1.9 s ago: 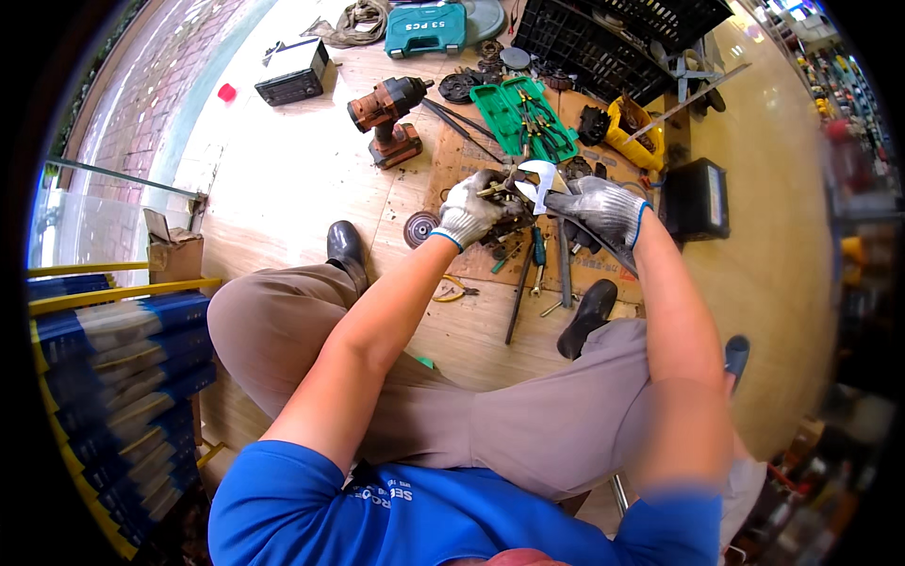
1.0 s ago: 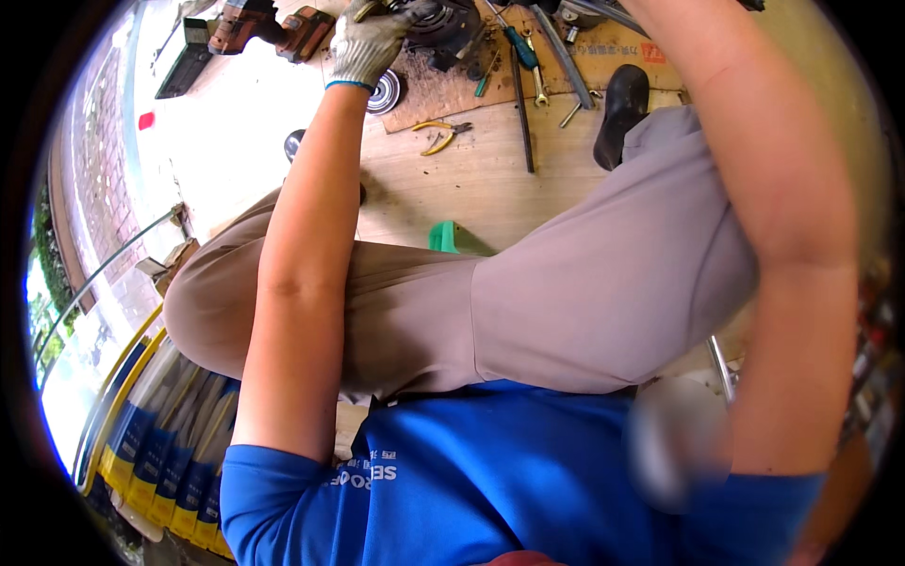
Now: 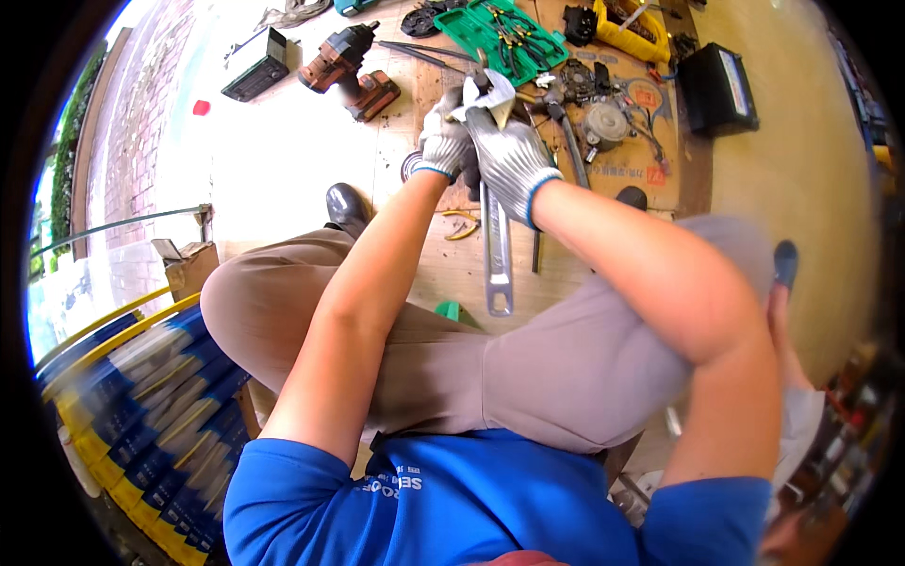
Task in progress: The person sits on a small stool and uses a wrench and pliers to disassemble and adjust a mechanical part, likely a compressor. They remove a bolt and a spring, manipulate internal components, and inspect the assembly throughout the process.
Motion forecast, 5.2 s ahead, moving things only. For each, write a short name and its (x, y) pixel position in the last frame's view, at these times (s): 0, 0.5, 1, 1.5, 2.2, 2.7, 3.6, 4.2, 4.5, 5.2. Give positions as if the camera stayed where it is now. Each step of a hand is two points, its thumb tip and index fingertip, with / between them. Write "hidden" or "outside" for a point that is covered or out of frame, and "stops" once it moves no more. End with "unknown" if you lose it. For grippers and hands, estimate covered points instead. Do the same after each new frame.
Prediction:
large silver adjustable wrench: (493, 191) (597, 135) (574, 111) (568, 117) (506, 178) (609, 157) (579, 117) (564, 132) (562, 151) (596, 122)
dark metal compressor assembly with puller: (472, 134) (495, 124) (493, 128) (495, 131) (470, 145) (501, 127) (486, 127) (489, 131) (488, 133) (493, 126)
left hand: (481, 103)/(471, 88) (503, 112)/(486, 97) (496, 115)/(479, 96) (495, 112)/(474, 98) (480, 108)/(469, 98) (475, 109)/(481, 92) (495, 106)/(475, 94) stops
right hand: (475, 145)/(470, 130) (540, 103)/(563, 122) (520, 90)/(550, 110) (500, 93)/(543, 116) (471, 138)/(489, 141) (550, 23)/(547, 66) (526, 89)/(553, 113) (506, 91)/(532, 121) (494, 98)/(520, 128) (526, 74)/(541, 102)

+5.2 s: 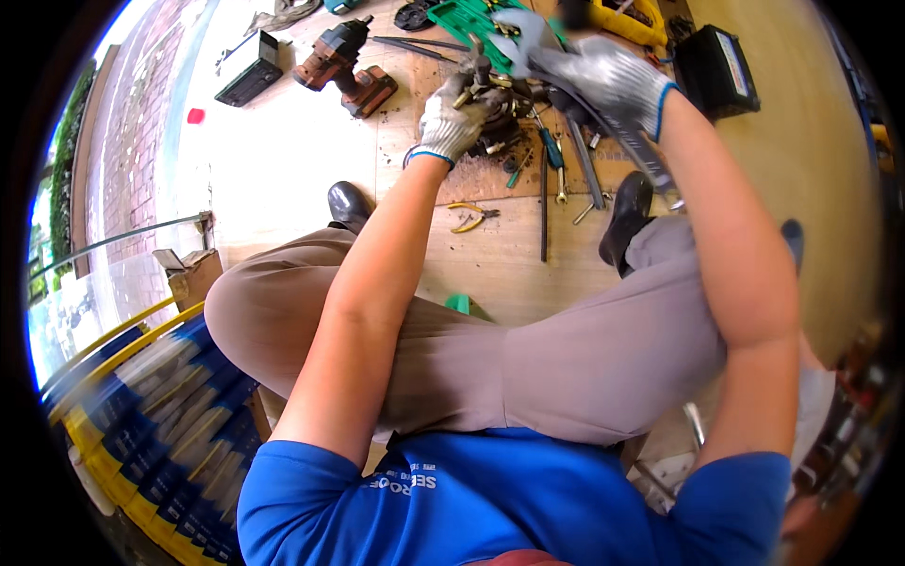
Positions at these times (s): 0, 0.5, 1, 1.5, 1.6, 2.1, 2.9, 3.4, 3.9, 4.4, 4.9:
large silver adjustable wrench: (601, 106) (581, 111) (574, 134) (473, 165) (505, 148) (594, 133) (555, 158) (496, 183) (580, 160) (579, 149) (564, 158)
right hand: (527, 60)/(544, 88) (522, 82)/(551, 105) (501, 82)/(534, 121) (459, 78)/(451, 105) (471, 62)/(475, 103) (534, 96)/(557, 117) (503, 96)/(518, 123) (474, 99)/(468, 133) (517, 102)/(531, 131) (512, 94)/(536, 126) (504, 97)/(526, 130)

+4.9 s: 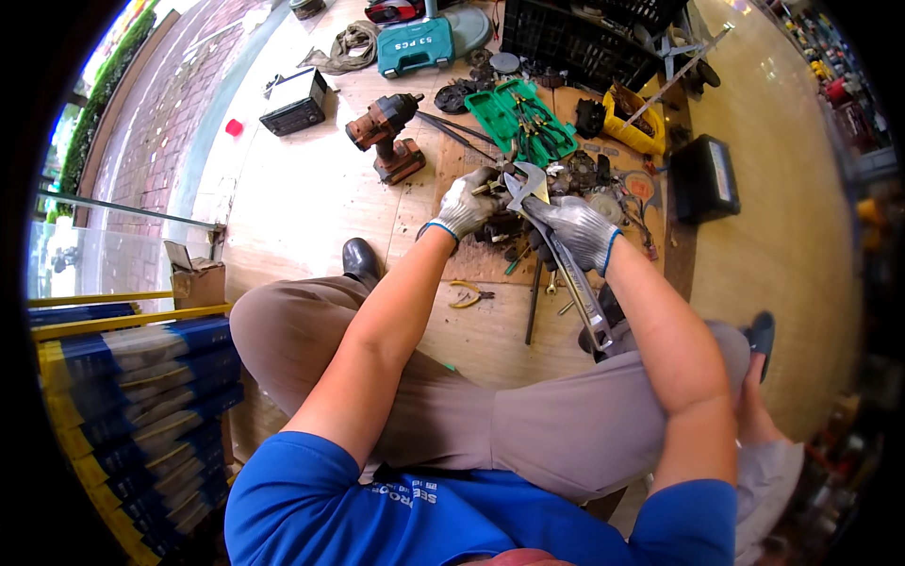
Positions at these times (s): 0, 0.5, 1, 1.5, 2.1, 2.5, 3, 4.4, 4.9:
large silver adjustable wrench: (563, 255) (552, 253) (475, 248) (595, 236) (553, 261) (537, 258) (541, 260) (650, 217) (586, 247)
right hand: (524, 198)/(536, 227) (516, 193)/(524, 219) (493, 174)/(481, 203) (551, 186)/(561, 210) (522, 198)/(526, 229) (513, 196)/(514, 229) (517, 197)/(519, 230) (626, 171)/(616, 170) (554, 222)/(543, 213)

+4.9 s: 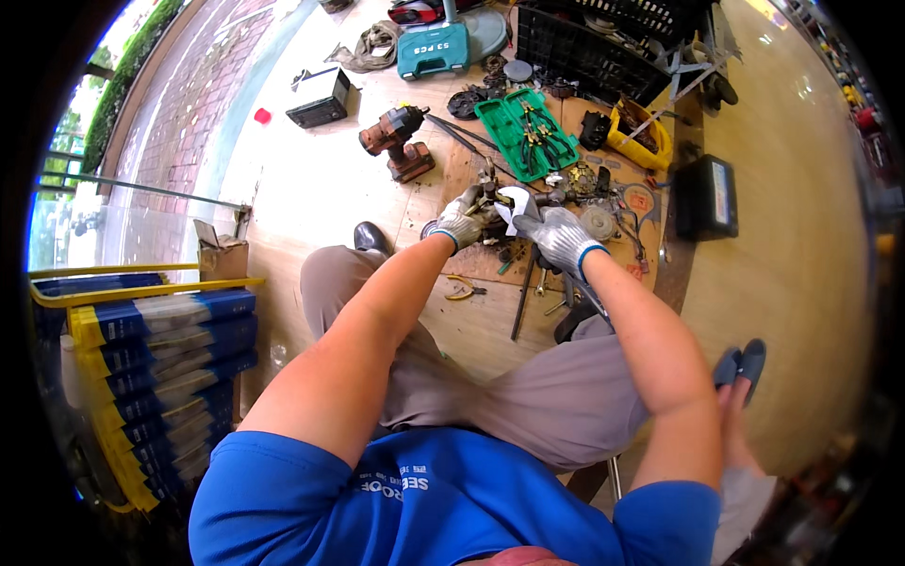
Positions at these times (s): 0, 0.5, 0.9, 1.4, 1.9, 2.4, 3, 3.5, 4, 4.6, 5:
large silver adjustable wrench: (560, 260) (560, 239) (542, 239) (557, 247) (497, 276) (580, 236) (557, 235) (545, 248) (484, 266) (571, 238) (559, 232)
dark metal compressor assembly with puller: (489, 221) (494, 219) (488, 217) (503, 210) (512, 209) (502, 215) (499, 220) (494, 219) (479, 221) (497, 218) (495, 215)
right hand: (532, 236)/(524, 227) (521, 208)/(529, 228) (493, 193)/(507, 223) (526, 204)/(535, 232) (504, 202)/(477, 218) (540, 203)/(558, 210) (518, 207)/(532, 224) (501, 203)/(511, 229) (484, 204)/(472, 230) (535, 216)/(553, 218) (520, 207)/(534, 222)

